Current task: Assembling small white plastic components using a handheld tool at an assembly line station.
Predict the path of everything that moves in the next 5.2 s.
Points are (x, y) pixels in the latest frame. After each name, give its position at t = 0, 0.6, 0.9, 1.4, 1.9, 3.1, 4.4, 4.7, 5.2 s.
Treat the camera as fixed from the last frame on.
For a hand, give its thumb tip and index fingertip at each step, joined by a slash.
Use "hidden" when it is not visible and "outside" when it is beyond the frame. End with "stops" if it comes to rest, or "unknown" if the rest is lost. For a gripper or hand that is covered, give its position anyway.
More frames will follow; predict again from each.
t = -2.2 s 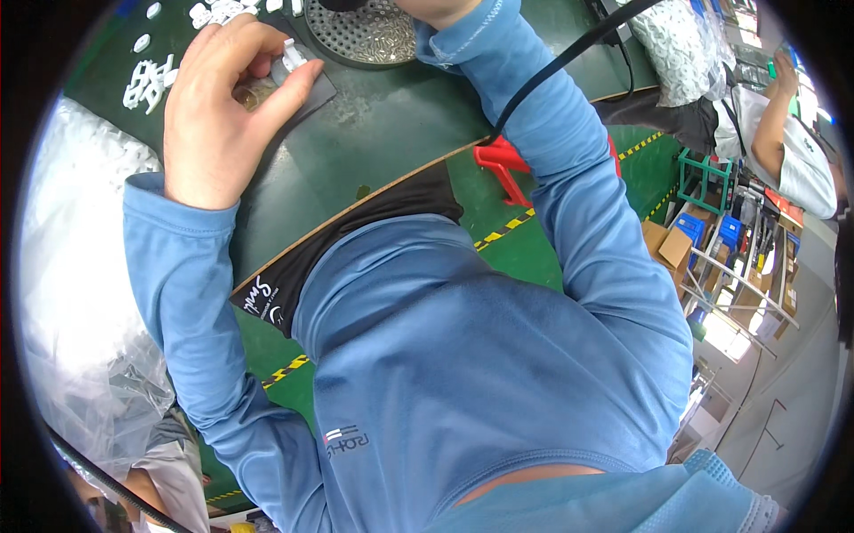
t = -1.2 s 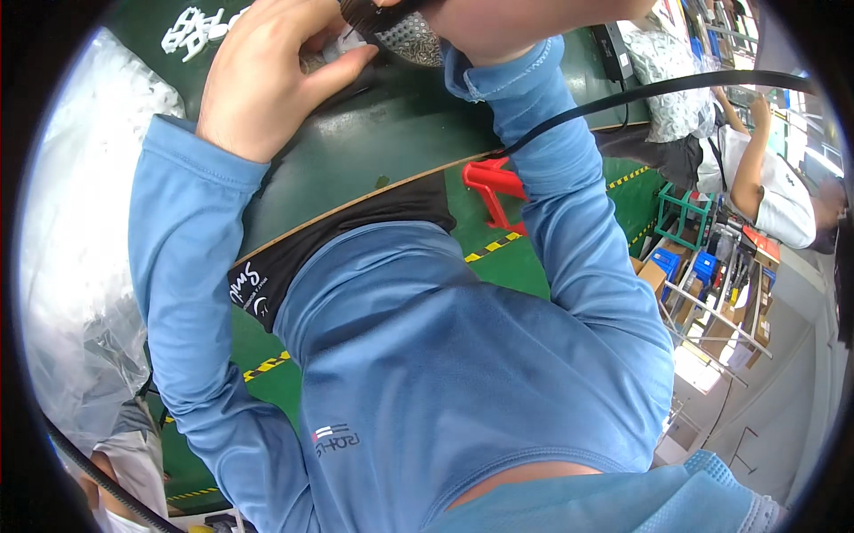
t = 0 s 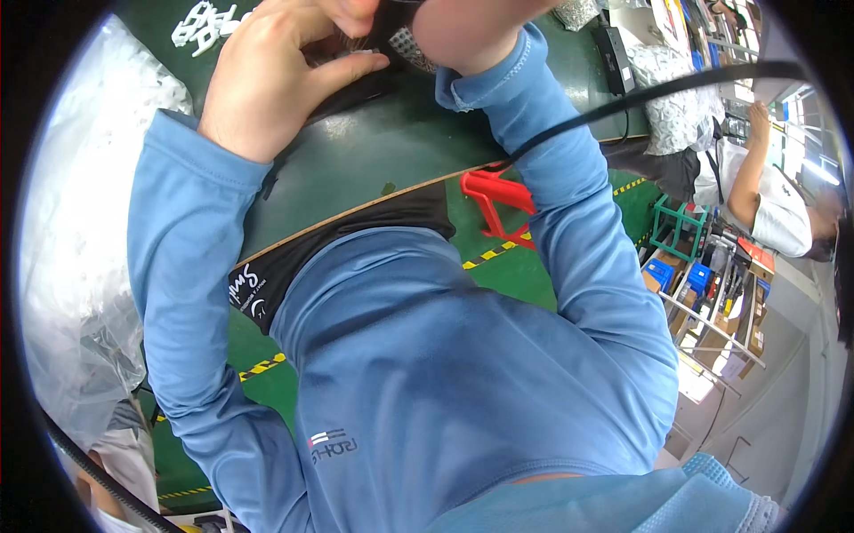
black corded electric screwdriver: (392, 20) outside outside outside outside hidden outside stops
white plastic clip assembly: (348, 55) (343, 58) (352, 10) (315, 0) hidden hidden hidden hidden hidden
white plastic cap piece: hidden hidden hidden hidden hidden hidden (414, 0) (407, 3) (394, 10)
left hand: (356, 61)/(325, 41) (362, 60)/(347, 33) (352, 44)/outside outside unknown

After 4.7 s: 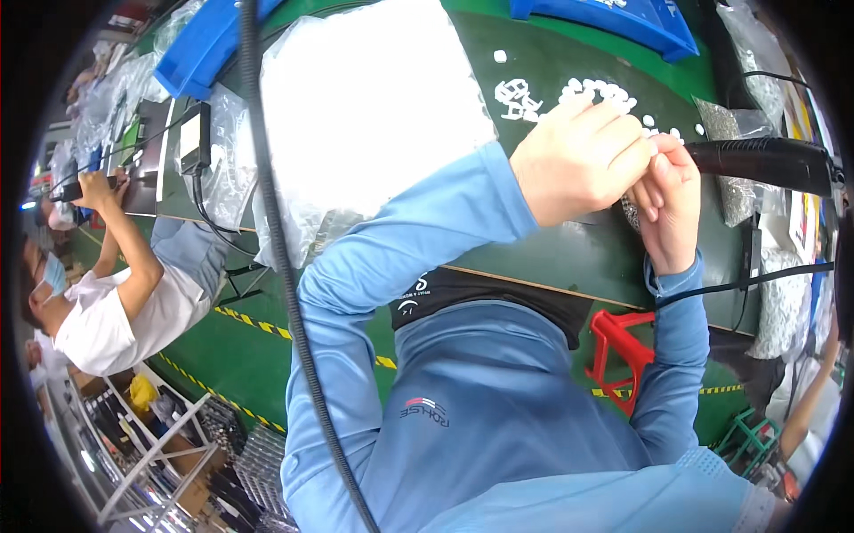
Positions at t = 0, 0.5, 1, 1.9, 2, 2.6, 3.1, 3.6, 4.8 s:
white plastic cap piece: (639, 173) (633, 178) (609, 188) (592, 189) (590, 189) (587, 190) (604, 187) stops
left hand: (634, 169)/(643, 148) (631, 187)/(619, 191) (556, 69)/(569, 88) (580, 79)/(571, 70) (562, 66)/(552, 63) (569, 93)/(550, 80) (571, 51)/(558, 63) (605, 71)/(595, 58) (619, 91)/(613, 97)
right hand: (656, 154)/(640, 145) (618, 191)/(634, 149) (597, 193)/(604, 177) (582, 185)/(589, 179) (584, 180)/(589, 174) (582, 180)/(586, 175) (595, 99)/(593, 94) (614, 94)/(606, 90) (609, 202)/(609, 174)

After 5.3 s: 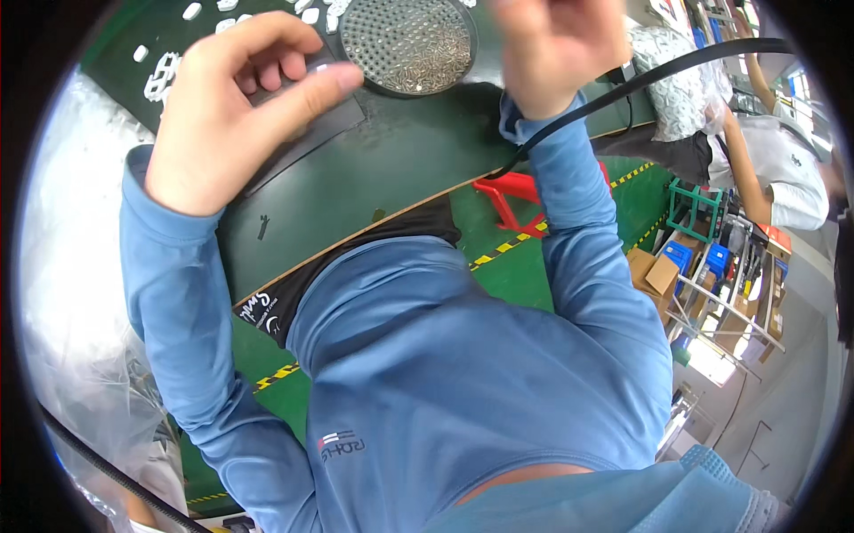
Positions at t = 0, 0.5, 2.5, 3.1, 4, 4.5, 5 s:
black corded electric screwdriver: hidden (411, 8) (369, 39) (375, 48) hidden hidden (413, 25)
left hand: (317, 85)/(308, 50) (325, 100)/(305, 67) (315, 91)/(299, 50) (316, 91)/(303, 46) (326, 94)/(305, 66) (325, 94)/(301, 67) (322, 88)/(299, 62)

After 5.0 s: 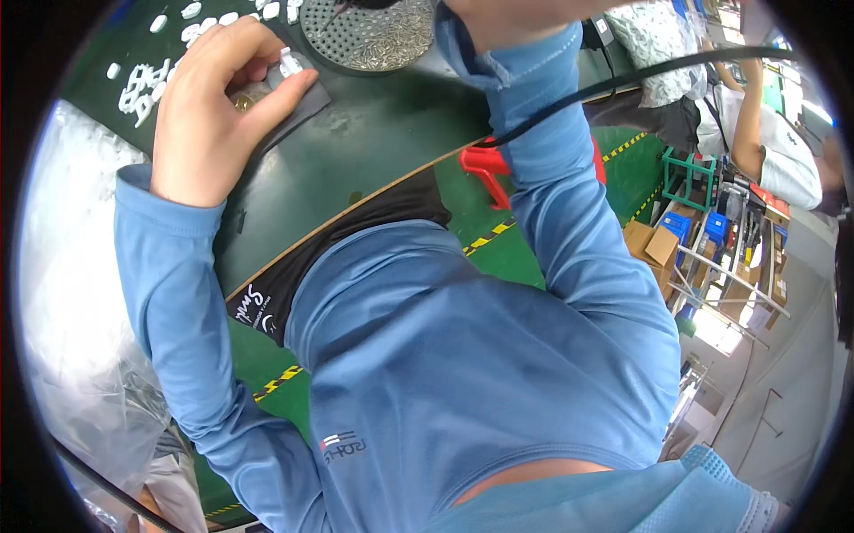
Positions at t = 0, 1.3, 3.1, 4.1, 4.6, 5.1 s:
black corded electric screwdriver: (374, 4) (300, 43) outside hidden hidden hidden

